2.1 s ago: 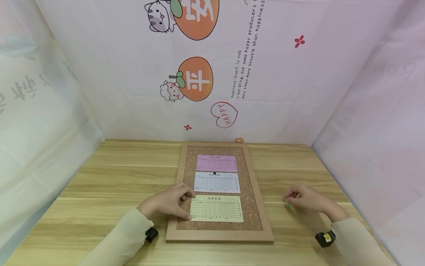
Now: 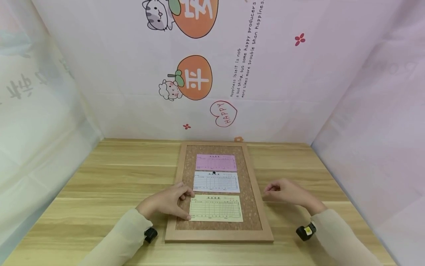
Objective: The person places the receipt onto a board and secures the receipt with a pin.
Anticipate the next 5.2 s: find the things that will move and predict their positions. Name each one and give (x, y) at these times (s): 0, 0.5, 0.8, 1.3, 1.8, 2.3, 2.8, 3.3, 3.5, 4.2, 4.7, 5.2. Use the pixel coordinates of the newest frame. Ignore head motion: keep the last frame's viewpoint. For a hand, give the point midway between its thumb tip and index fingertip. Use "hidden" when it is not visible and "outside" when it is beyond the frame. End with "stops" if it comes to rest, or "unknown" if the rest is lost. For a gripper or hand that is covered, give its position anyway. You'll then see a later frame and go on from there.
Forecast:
green push pin: hidden hidden (250, 192) (239, 191) (229, 193) (222, 193) (216, 195) stops
right hand: (270, 193) (261, 191) (256, 191) (245, 191) (234, 192) (227, 192) (220, 193) (218, 194) stops

